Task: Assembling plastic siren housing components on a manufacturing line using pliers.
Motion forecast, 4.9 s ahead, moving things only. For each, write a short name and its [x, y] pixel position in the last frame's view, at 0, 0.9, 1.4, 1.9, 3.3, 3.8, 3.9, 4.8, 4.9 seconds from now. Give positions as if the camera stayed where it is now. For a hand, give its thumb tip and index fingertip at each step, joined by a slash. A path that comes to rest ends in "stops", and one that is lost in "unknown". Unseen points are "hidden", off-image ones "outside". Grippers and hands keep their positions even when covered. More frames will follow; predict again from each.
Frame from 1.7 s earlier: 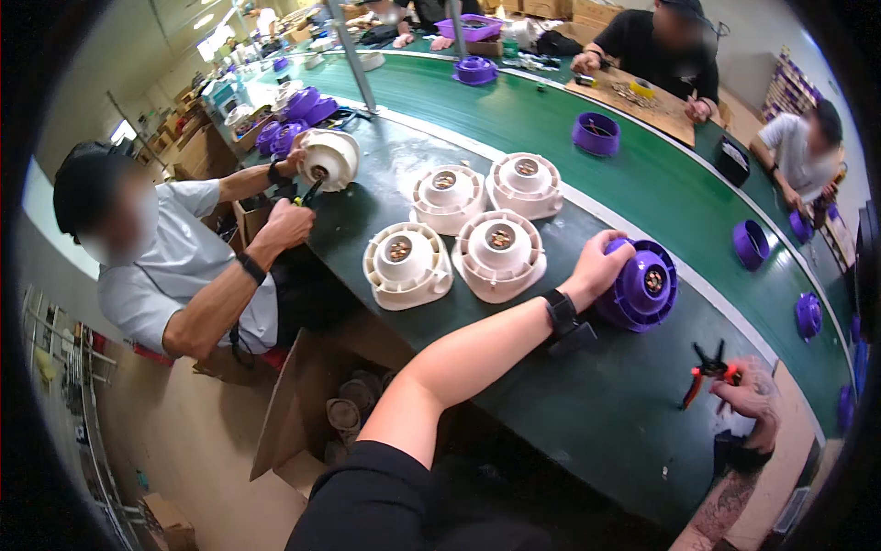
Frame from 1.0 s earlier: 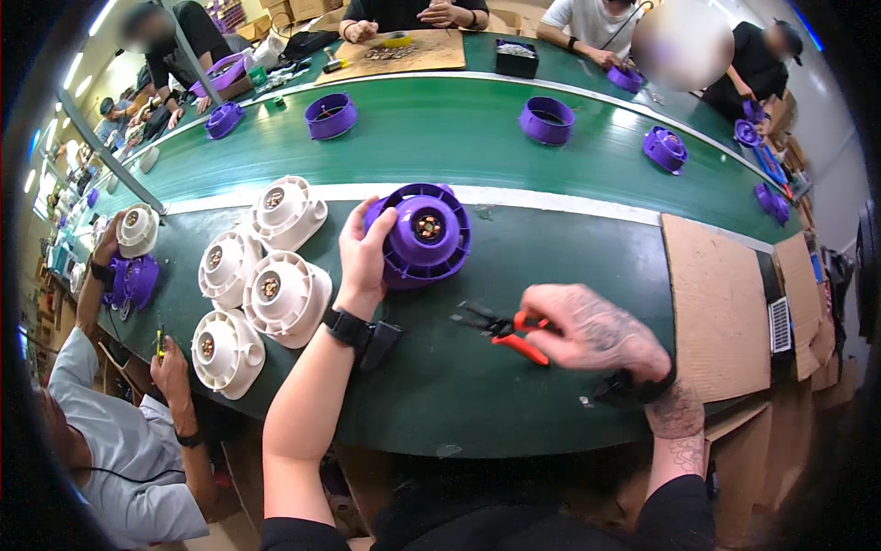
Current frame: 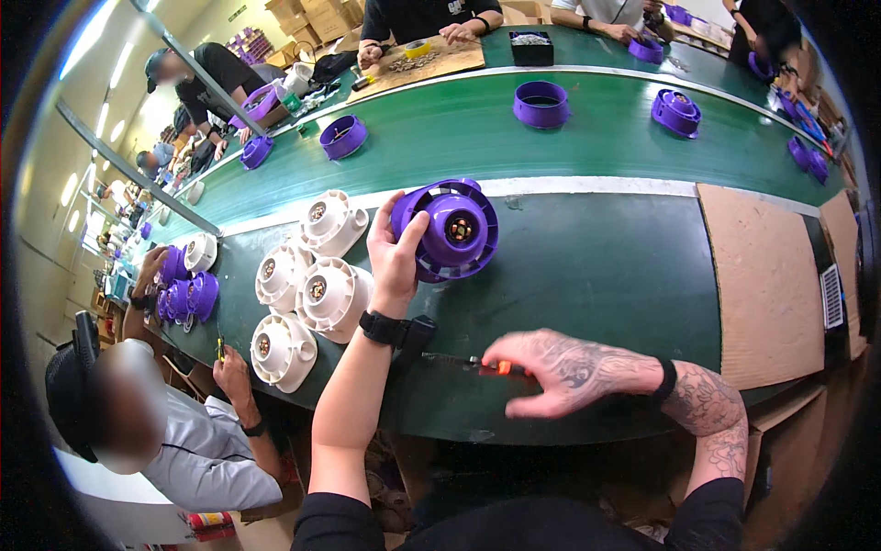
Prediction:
orange-handled pliers: [489, 365] [529, 268] [528, 275] [548, 260] [581, 223] [603, 201] [607, 204] [601, 197] [609, 199]
purple plastic housing: [449, 230] [510, 266] [534, 242] [471, 210] [474, 112] stops
purple plastic housing: [676, 113] [676, 113] [676, 113] [676, 113] [676, 113] [676, 113] [676, 113] [589, 139] [581, 156]
small round wired connector: [461, 229] [625, 279] [578, 261] [615, 240] [662, 175] [471, 118] [469, 109] stops
small round wired connector: [679, 101] [679, 101] [679, 101] [679, 101] [679, 101] [679, 101] [679, 101] [585, 111] [583, 135]
left hand: [423, 213]/[405, 190] [456, 244]/[424, 206] [461, 250]/[418, 208] [420, 217]/[371, 192] [502, 183]/[500, 164] [440, 141]/[411, 124] [481, 139]/[459, 127] [477, 119]/[480, 123] [488, 135]/[470, 116]
right hand: [511, 410]/[494, 370] [553, 280]/[549, 250] [545, 314]/[541, 287] [564, 296]/[553, 290] [595, 253]/[574, 252] [616, 217]/[590, 231] [619, 221]/[594, 233] [612, 215]/[590, 226] [618, 218]/[597, 228]

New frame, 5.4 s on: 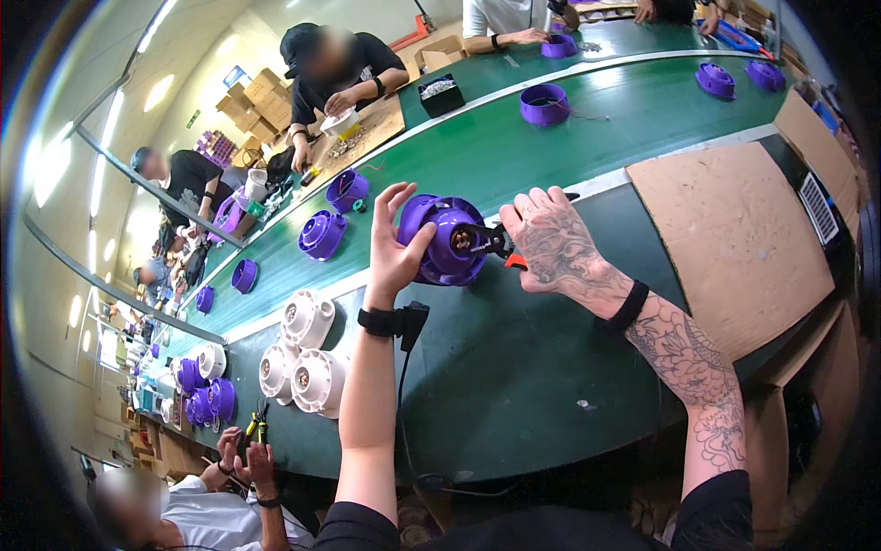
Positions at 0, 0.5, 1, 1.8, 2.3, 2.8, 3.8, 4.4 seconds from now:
orange-handled pliers: [501, 241] [500, 249] [519, 227] [503, 256] [520, 239] [515, 233] [526, 233] [516, 237]
purple plastic housing: [443, 241] [451, 245] [389, 229] [333, 209] stops
small round wired connector: [463, 240] [473, 244] [482, 206] [453, 231] [413, 209] [375, 204] stops
left hand: [433, 226]/[406, 184] [439, 230]/[419, 186] [365, 219]/[344, 213] [462, 239]/[466, 210] [421, 214]/[401, 204] [467, 214]/[465, 212] [517, 213]/[522, 216] [505, 217]/[512, 220]
right hand: [534, 258]/[524, 227] [524, 268]/[517, 235] [525, 258]/[529, 245] [531, 272]/[507, 282] [540, 245]/[514, 272] [543, 240]/[510, 267] [551, 239]/[518, 266] [538, 246]/[510, 268]

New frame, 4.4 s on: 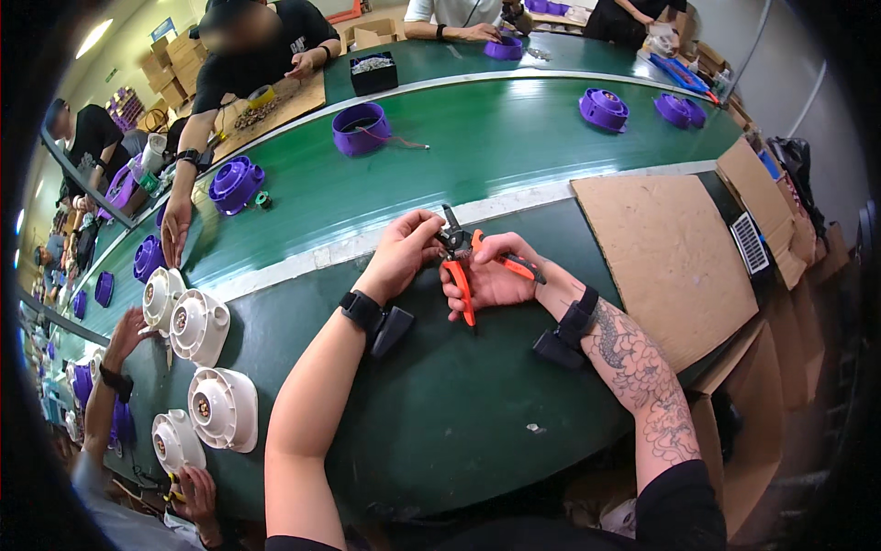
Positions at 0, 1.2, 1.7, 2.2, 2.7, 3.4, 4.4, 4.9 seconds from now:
orange-handled pliers: [457, 242] [467, 285] [447, 278] [426, 271] [452, 232] [444, 250] [462, 239] [442, 254]
purple plastic housing: [603, 109] [603, 109] [582, 111] [486, 90] [366, 243] [404, 243] [360, 200] [392, 247]
small round wired connector: [604, 98] [604, 98] [571, 91] [510, 129] [368, 238] [426, 246] hidden [417, 250]
left hand: [438, 216]/[444, 220] [571, 134]/[568, 112] [543, 118]/[541, 97] [402, 79]/[413, 66] [316, 198]/[301, 175] [368, 207]/[342, 179] [344, 198]/[322, 168] [355, 209]/[331, 170]
right hand: [481, 255]/[446, 277] [442, 248]/[431, 282] [425, 270]/[409, 282] [412, 257]/[415, 285] [451, 254]/[450, 260] [473, 271]/[471, 238] [469, 271]/[471, 258] [473, 273]/[470, 243]

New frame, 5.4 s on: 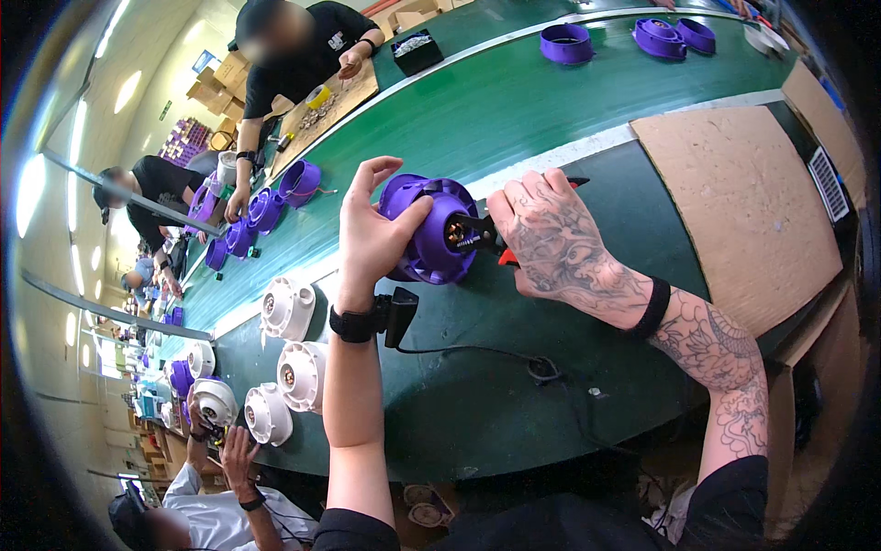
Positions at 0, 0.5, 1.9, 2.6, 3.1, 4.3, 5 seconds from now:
orange-handled pliers: [493, 234] [499, 238] [499, 233] [507, 243] [499, 227] [524, 208] [503, 248]
purple plastic housing: [429, 230] [430, 230] [427, 227] [431, 227] [425, 204] [382, 197] [363, 126]
small round wired connector: [457, 231] [462, 234] [457, 228] [463, 228] [461, 210] [476, 180] [477, 209]
left hand: [426, 200]/[400, 163] [439, 204]/[425, 177] [431, 199]/[419, 176] [442, 205]/[431, 180] [434, 200]/[425, 168] [339, 203]/[317, 219] [470, 222]/[474, 196]
right hand: [531, 246]/[514, 210] [530, 267]/[526, 229] [535, 249]/[519, 212] [525, 269]/[532, 247] [516, 264]/[526, 238] [556, 222]/[526, 235] [553, 245]/[508, 272]

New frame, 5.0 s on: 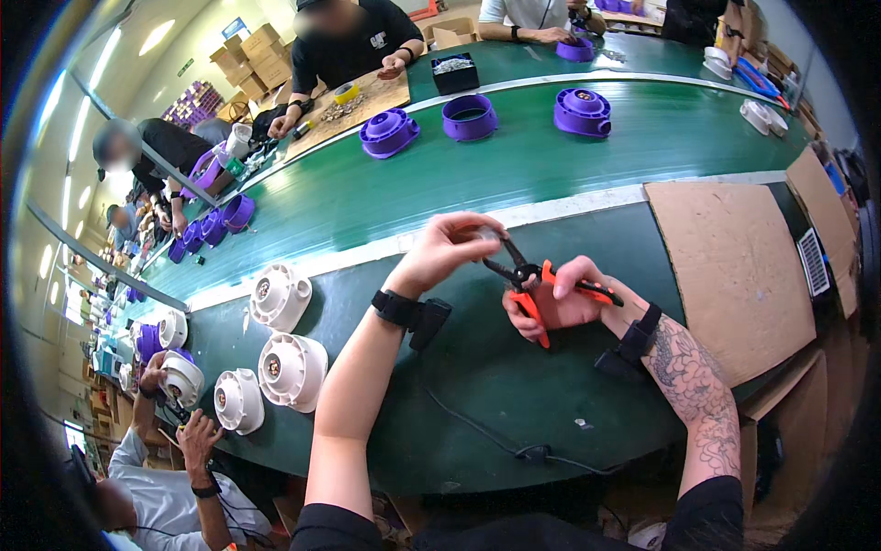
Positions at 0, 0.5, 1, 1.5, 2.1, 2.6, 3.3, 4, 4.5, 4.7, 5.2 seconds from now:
orange-handled pliers: [529, 277] [539, 253] [529, 261] [487, 309] [490, 323] [490, 323] [490, 323] [524, 295] [555, 254] [532, 263] [521, 276]
purple plastic housing: [582, 112] [582, 112] [582, 112] [582, 112] [582, 112] [582, 112] [582, 112] [582, 112] [443, 138] [434, 134] [430, 252]
small round wired connector: [487, 237] [448, 228] [395, 217] [327, 204] stops
small round wired connector: [584, 96] [584, 96] [584, 96] [584, 96] [584, 96] [584, 96] [584, 96] [584, 96] [435, 123] [423, 121] [418, 225]
left hand: [490, 248]/[495, 225] [445, 199]/[426, 171] [258, 211]/[279, 256] [126, 498]/[145, 466] [302, 318]/[342, 365] [525, 269]/[484, 293] [463, 194]/[452, 223] [466, 214]/[454, 228] [458, 162]/[439, 143] [444, 152]/[427, 140] [392, 259]/[373, 230]
right hand: [565, 282]/[518, 301] [563, 261]/[522, 280] [541, 260]/[526, 280] [521, 316]/[523, 284] [459, 450]/[444, 398] [455, 391]/[462, 378] [524, 349]/[531, 278] [550, 317]/[545, 285] [560, 276]/[555, 268] [540, 281]/[537, 265] [534, 287]/[543, 264]

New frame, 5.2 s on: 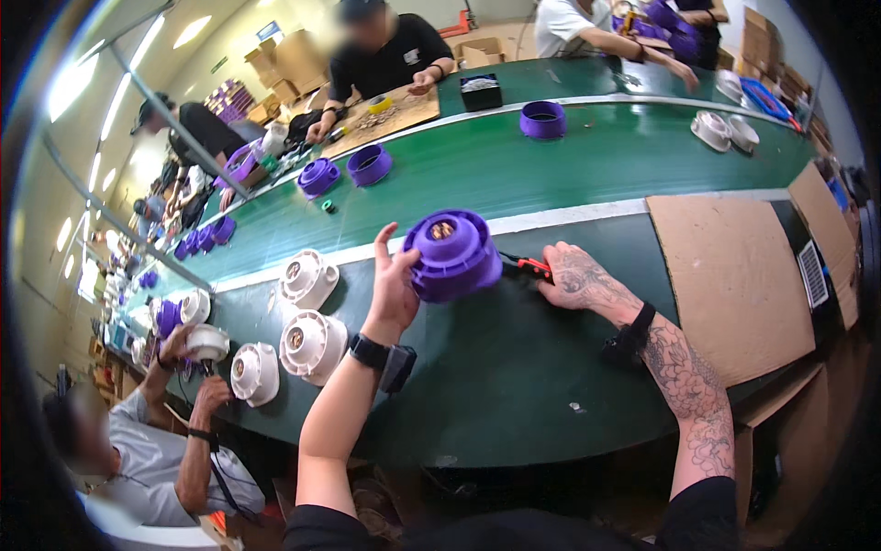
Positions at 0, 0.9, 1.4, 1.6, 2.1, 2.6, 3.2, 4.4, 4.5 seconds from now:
orange-handled pliers: [526, 266] [490, 327] [527, 333] [530, 331] [528, 334] [540, 334] [565, 322] [584, 299] [584, 297]
purple plastic housing: [450, 256] [400, 316] [457, 318] [459, 316] [457, 318] [457, 308] [434, 295] [534, 151] [534, 151]
small round wired connector: [440, 230] [398, 323] [524, 327] [543, 322] [539, 322] [572, 324] [628, 302] [637, 266] [639, 263]
left hand: [415, 250]/[400, 225] [407, 304]/[402, 267] [428, 332]/[399, 285] [428, 334]/[398, 289] [437, 345]/[402, 295] [431, 340]/[388, 289] [387, 288]/[384, 288] [541, 232]/[536, 207] [537, 229]/[532, 205]
right hand: [541, 285]/[551, 266] [542, 349]/[544, 292] [538, 360]/[535, 308] [539, 362]/[533, 311] [536, 367]/[536, 322] [533, 380]/[538, 336] [549, 371]/[534, 348] [568, 348]/[541, 323] [568, 348]/[540, 322]

